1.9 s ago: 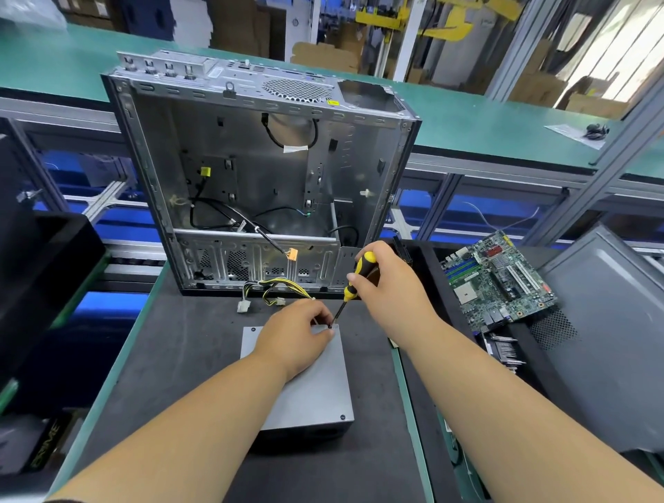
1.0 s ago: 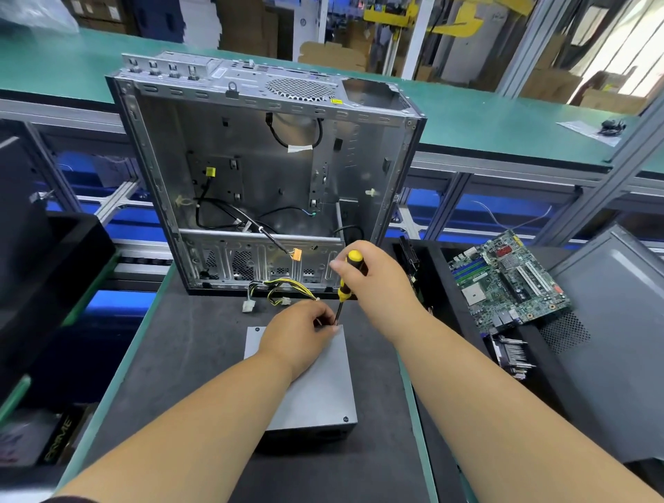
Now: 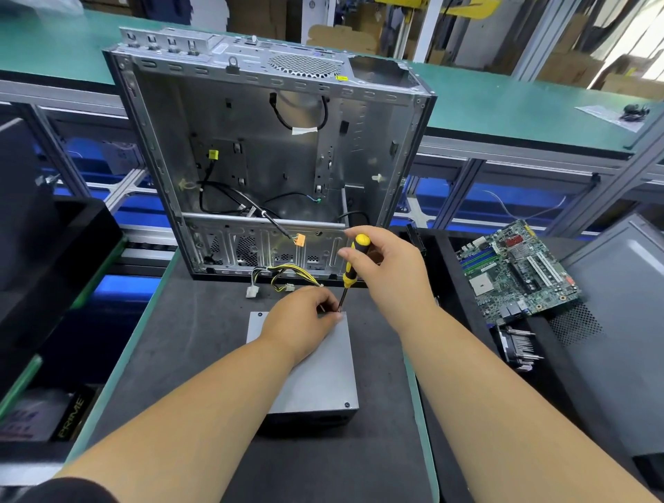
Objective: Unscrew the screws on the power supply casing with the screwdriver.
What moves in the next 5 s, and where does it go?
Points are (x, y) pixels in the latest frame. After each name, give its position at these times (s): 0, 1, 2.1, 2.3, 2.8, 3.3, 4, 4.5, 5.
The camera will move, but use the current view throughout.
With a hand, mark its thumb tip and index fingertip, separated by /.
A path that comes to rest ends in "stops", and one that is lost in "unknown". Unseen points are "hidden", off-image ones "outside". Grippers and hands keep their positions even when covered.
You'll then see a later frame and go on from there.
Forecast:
right hand: (344, 249)/(345, 233) (346, 241)/(339, 250) (351, 237)/(353, 255) (344, 229)/(342, 246) (358, 228)/(345, 247) (342, 227)/(341, 249) (352, 232)/(355, 260) (340, 226)/(339, 244) (366, 225)/(351, 247)

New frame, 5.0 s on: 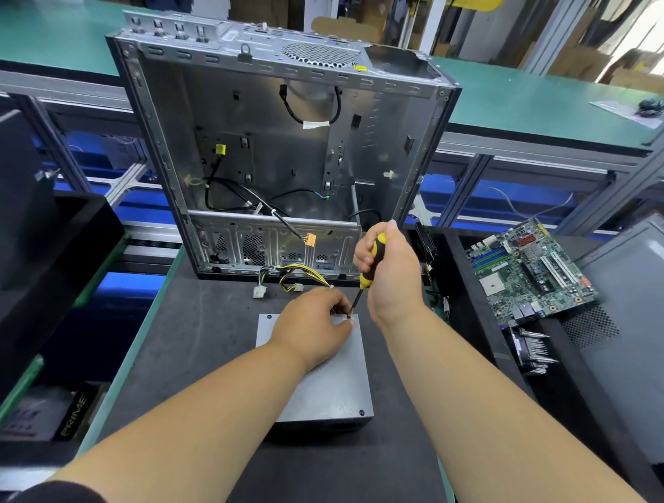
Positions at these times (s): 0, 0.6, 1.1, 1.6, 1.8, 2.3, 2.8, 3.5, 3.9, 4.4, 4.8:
left hand: (352, 318)/(348, 314) (351, 318)/(347, 314) (351, 318)/(347, 315) (351, 318)/(347, 313) (353, 317)/(347, 314) (350, 319)/(346, 314) (353, 317)/(349, 312) (348, 316)/(348, 315) (348, 318)/(349, 317) (351, 322)/(353, 311) (374, 285)/(386, 276)
right hand: (382, 224)/(367, 248) (364, 221)/(353, 242) (362, 220)/(362, 259) (364, 223)/(361, 243) (373, 224)/(358, 240) (361, 250)/(362, 255) (362, 223)/(363, 242) (348, 239)/(372, 249) (361, 247)/(373, 249) (362, 257)/(362, 251) (359, 260)/(358, 252)

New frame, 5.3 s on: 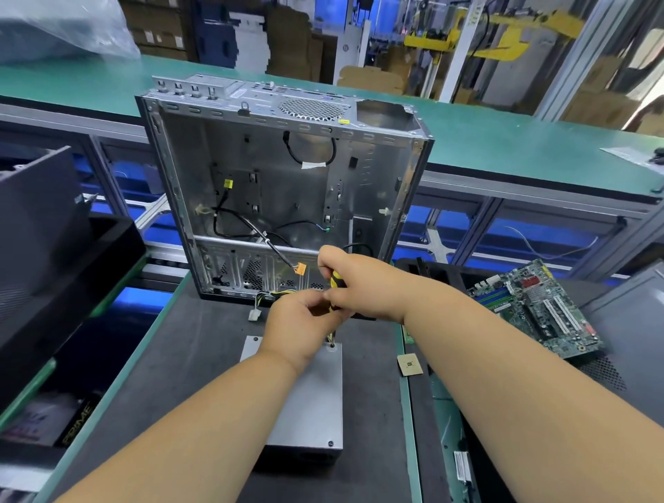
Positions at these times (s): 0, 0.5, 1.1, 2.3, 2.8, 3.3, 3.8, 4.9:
yellow and black screwdriver: (336, 290) (344, 309) (344, 309) (344, 288) (330, 297) (344, 300) stops
left hand: (349, 310)/(344, 311) (334, 357)/(330, 337) (334, 355)/(333, 338) (345, 311)/(351, 307) (339, 310)/(328, 306) (347, 312)/(355, 310) (344, 316)/(341, 309) (334, 350)/(330, 342)
right hand: (328, 292)/(330, 279) (329, 298)/(348, 282) (335, 286)/(345, 286) (334, 270)/(351, 268) (320, 283)/(326, 282) (340, 291)/(343, 286) (330, 285)/(337, 286) (341, 272)/(344, 280)

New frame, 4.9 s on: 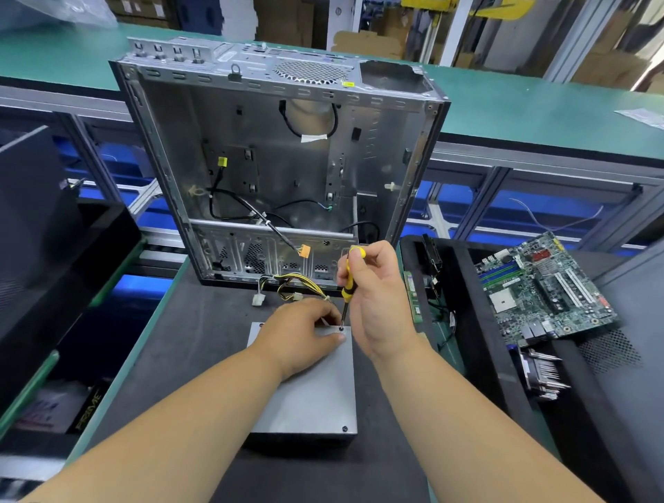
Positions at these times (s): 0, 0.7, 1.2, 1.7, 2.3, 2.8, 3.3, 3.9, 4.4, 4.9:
yellow and black screwdriver: (350, 286) (357, 287) (341, 286) (335, 287) (353, 286) (347, 287) (354, 288) (342, 286) (352, 284) (364, 286)
right hand: (350, 253)/(354, 261) (361, 245)/(357, 260) (352, 249)/(338, 259) (337, 241)/(332, 267) (363, 239)/(342, 264) (347, 244)/(340, 262) (357, 238)/(349, 268) (341, 240)/(339, 261) (362, 224)/(348, 256) (383, 233)/(360, 262)

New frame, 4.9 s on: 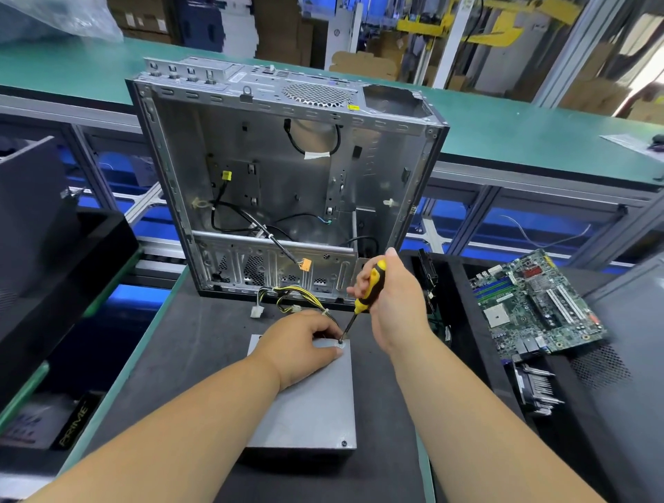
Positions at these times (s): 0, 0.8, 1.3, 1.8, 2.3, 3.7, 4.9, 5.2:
right hand: (383, 248)/(361, 277) (366, 246)/(343, 278) (369, 244)/(346, 267) (355, 252)/(352, 273) (359, 255)/(354, 273) (354, 257)/(350, 271) (361, 253)/(346, 274) (362, 253)/(359, 273)

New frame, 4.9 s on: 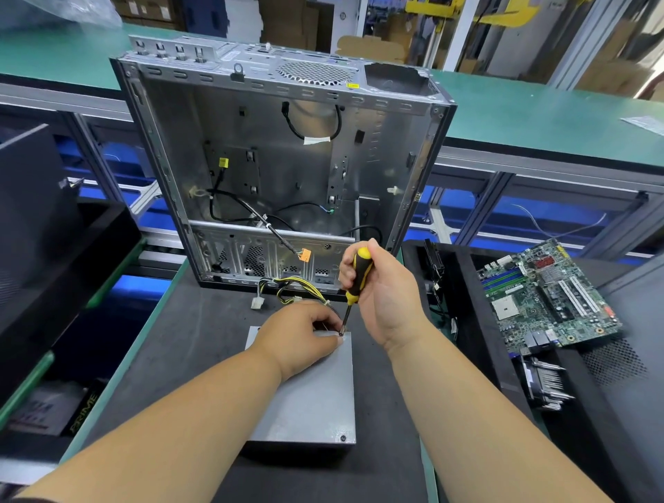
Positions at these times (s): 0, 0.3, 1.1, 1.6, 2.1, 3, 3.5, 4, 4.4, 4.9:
right hand: (361, 243)/(345, 264) (363, 243)/(360, 264) (363, 236)/(344, 259) (353, 244)/(348, 263) (357, 238)/(336, 258) (355, 243)/(350, 261) (360, 233)/(343, 260) (363, 234)/(339, 262) (361, 242)/(355, 261) (369, 238)/(352, 261)

